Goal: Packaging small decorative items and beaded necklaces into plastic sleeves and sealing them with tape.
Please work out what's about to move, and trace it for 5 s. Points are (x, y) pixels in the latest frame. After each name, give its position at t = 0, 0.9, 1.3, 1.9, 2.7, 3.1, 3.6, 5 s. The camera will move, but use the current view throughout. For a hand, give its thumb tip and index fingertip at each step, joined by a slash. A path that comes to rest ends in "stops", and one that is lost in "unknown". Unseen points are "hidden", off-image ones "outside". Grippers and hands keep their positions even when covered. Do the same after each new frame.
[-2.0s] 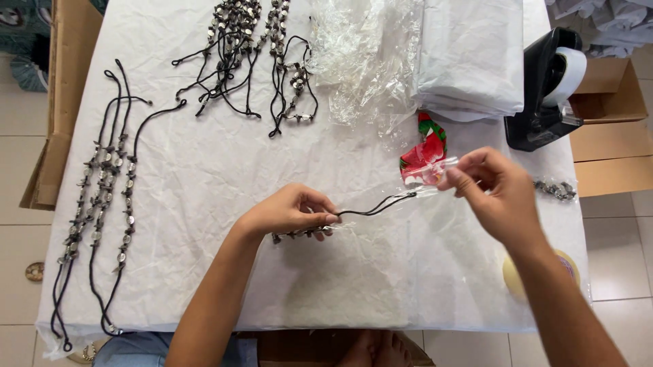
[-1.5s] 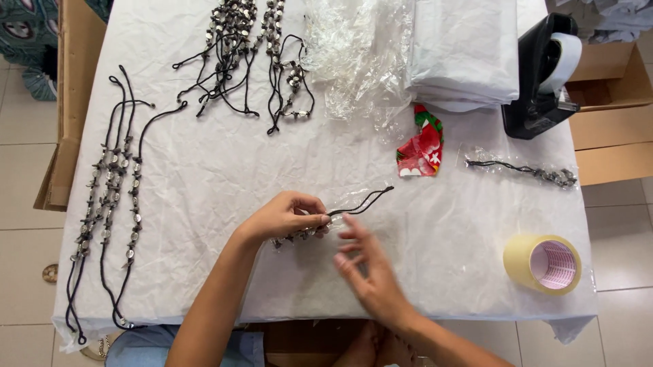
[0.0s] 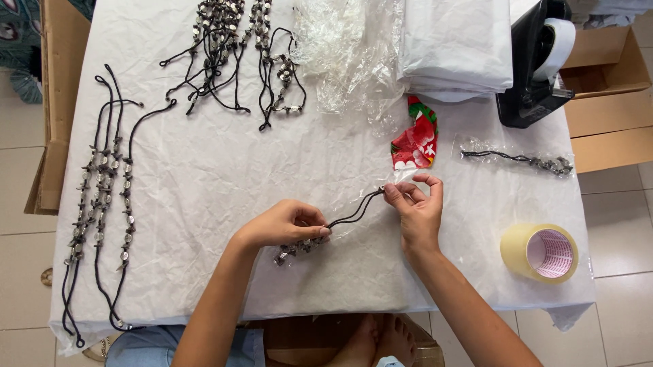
beaded black cord necklace in clear sleeve: (331, 224) (325, 236) (326, 235) (327, 233) (326, 228) (326, 227) (327, 224) (323, 214)
left hand: (326, 234)/(328, 233) (352, 227)/(355, 213) (367, 192)/(369, 182) (365, 186)/(368, 178) (353, 177)/(360, 175) (356, 172)/(362, 176) (353, 180)/(364, 167) (338, 184)/(341, 173)
right hand: (388, 184)/(417, 178) (374, 191)/(399, 174) (368, 191)/(398, 165) (371, 188)/(402, 162) (373, 186)/(371, 181) (377, 182)/(366, 183) (352, 195)/(367, 180) (578, 74)/(575, 78)

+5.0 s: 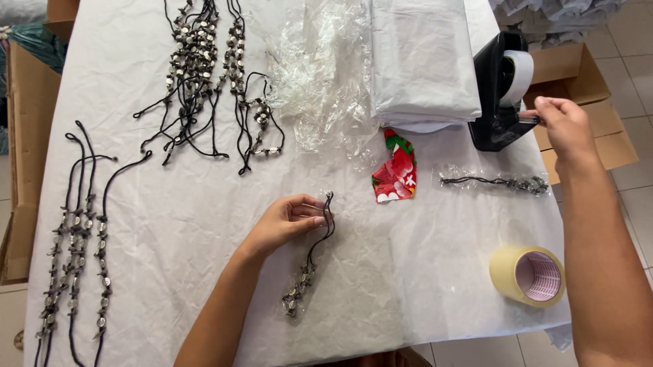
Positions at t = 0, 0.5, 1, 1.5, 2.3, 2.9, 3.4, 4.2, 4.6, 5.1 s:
beaded black cord necklace in clear sleeve: (310, 253) (312, 251) (313, 250) (314, 250) (314, 248) (317, 242) (325, 227) stops
small piece of clear tape: hidden (528, 105) (528, 117) (522, 128) (522, 125) (495, 157) (352, 189) (323, 205) (326, 205) hidden
left hand: (322, 221)/(325, 209) (322, 221)/(324, 209) (322, 220)/(324, 207) (322, 219)/(325, 206) (323, 217)/(326, 204) (318, 208)/(321, 193) (312, 197)/(307, 184) (316, 197)/(314, 186) (324, 199)/(317, 185) (314, 195)/(311, 187)
right hand: (539, 98)/(537, 102) (539, 94)/(552, 90) (538, 121)/(544, 123) (524, 127)/(530, 129) (524, 129)/(531, 129) (502, 152)/(505, 151) (357, 192)/(356, 184) (324, 204)/(343, 198) (325, 204)/(343, 199) (322, 207)/(341, 204)

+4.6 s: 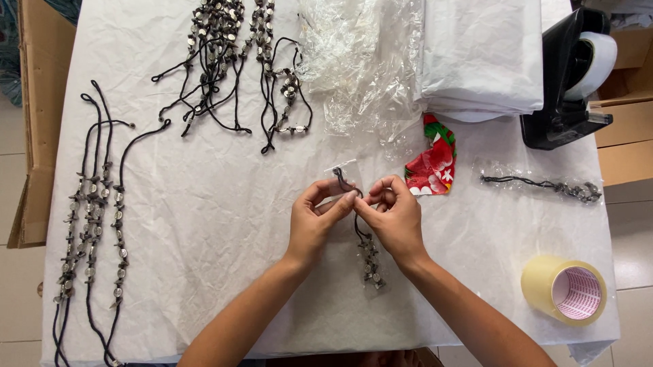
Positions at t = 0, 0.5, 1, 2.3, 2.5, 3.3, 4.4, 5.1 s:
beaded black cord necklace in clear sleeve: (358, 228) (352, 228) (347, 232) (460, 264) (476, 276) (513, 285) (644, 244) (641, 224)
left hand: (353, 195)/(345, 178) (342, 189)/(339, 179) (343, 186)/(338, 177) (384, 238)/(380, 225) (388, 271)/(388, 245) (395, 176)/(404, 162) (486, 217)/(477, 213) (500, 207)/(504, 174)
right hand: (351, 199)/(372, 195) (348, 202)/(369, 201) (352, 213)/(358, 208) (478, 206)/(445, 203) (468, 209)/(460, 212) (407, 276)/(397, 265) (591, 223)/(601, 218) (565, 203)/(588, 173)

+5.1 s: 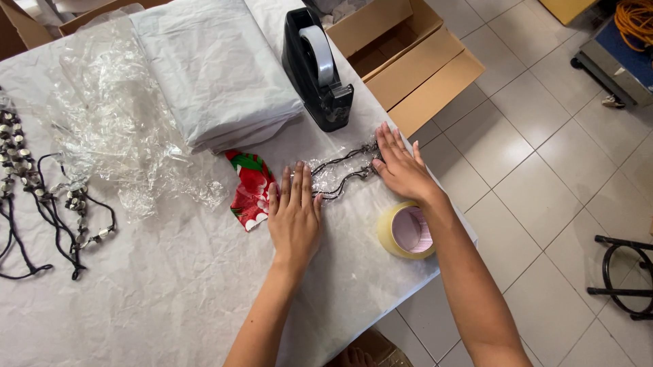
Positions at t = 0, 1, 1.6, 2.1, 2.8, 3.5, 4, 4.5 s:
beaded black cord necklace in clear sleeve: (345, 179) (290, 245) stops
empty clear plastic sleeve: hidden hidden hidden (150, 320) (196, 314) (176, 335) (170, 339) (165, 315)
left hand: (322, 195)/(307, 168) (103, 332)/(117, 361) (87, 365)/outside (142, 353)/(147, 344) (133, 317)/(144, 304) (108, 320)/(46, 361) (267, 334)/(263, 315) (234, 311)/(210, 279)
right hand: (373, 161)/(375, 129) (305, 231)/(317, 242) (200, 255)/(176, 234) (218, 285)/(207, 270) (259, 283)/(270, 262) (256, 302)/(252, 301) (267, 309)/(246, 305) (278, 303)/(244, 303)

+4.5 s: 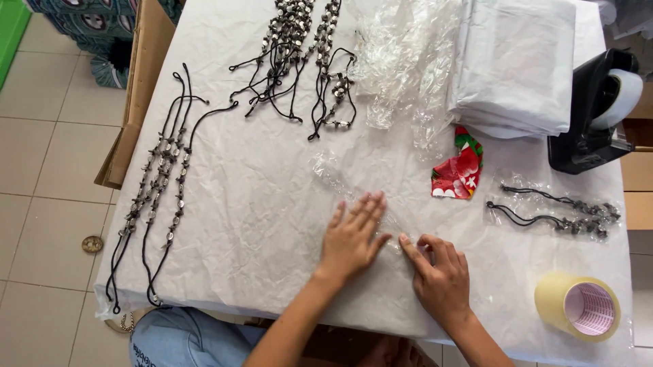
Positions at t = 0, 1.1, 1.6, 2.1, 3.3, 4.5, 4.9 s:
empty clear plastic sleeve: (354, 199) (354, 220) stops
red and green floral cloth scrap: (459, 168) (432, 183) (337, 258) (336, 264) (339, 252) (359, 168) (362, 157)
left hand: (392, 236)/(386, 201) (360, 253)/(356, 167) (344, 207)/(345, 177) (368, 314)/(361, 284) (366, 307)/(360, 288) (365, 306)/(361, 281) (366, 305)/(364, 279)
right hand: (422, 258)/(402, 237) (425, 195)/(435, 166) (348, 273)/(347, 270) (350, 267)/(344, 264) (356, 275)/(343, 270) (373, 183)/(359, 183) (372, 168)/(362, 172)

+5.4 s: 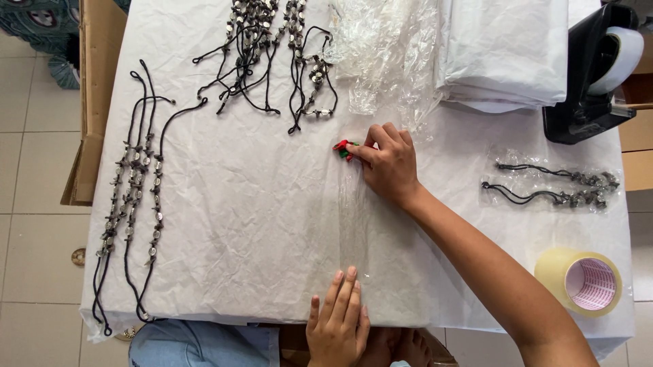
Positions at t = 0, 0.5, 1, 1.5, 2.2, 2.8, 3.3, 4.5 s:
red and green floral cloth scrap: (347, 150) (343, 125) (373, 138) (340, 282) (336, 224) (341, 170) (343, 141) (345, 97)
left hand: (364, 307)/(360, 283) (359, 314)/(356, 292) (362, 316)/(358, 285) (361, 315)/(354, 294) (361, 315)/(357, 287) (361, 314)/(357, 287) (359, 314)/(357, 287) (358, 315)/(355, 295)
right hand: (354, 146)/(346, 148) (350, 121)/(345, 126) (394, 150)/(381, 137) (350, 281)/(341, 284) (351, 221)/(342, 224) (349, 167)/(345, 169) (343, 137)/(343, 139) (358, 100)/(359, 110)

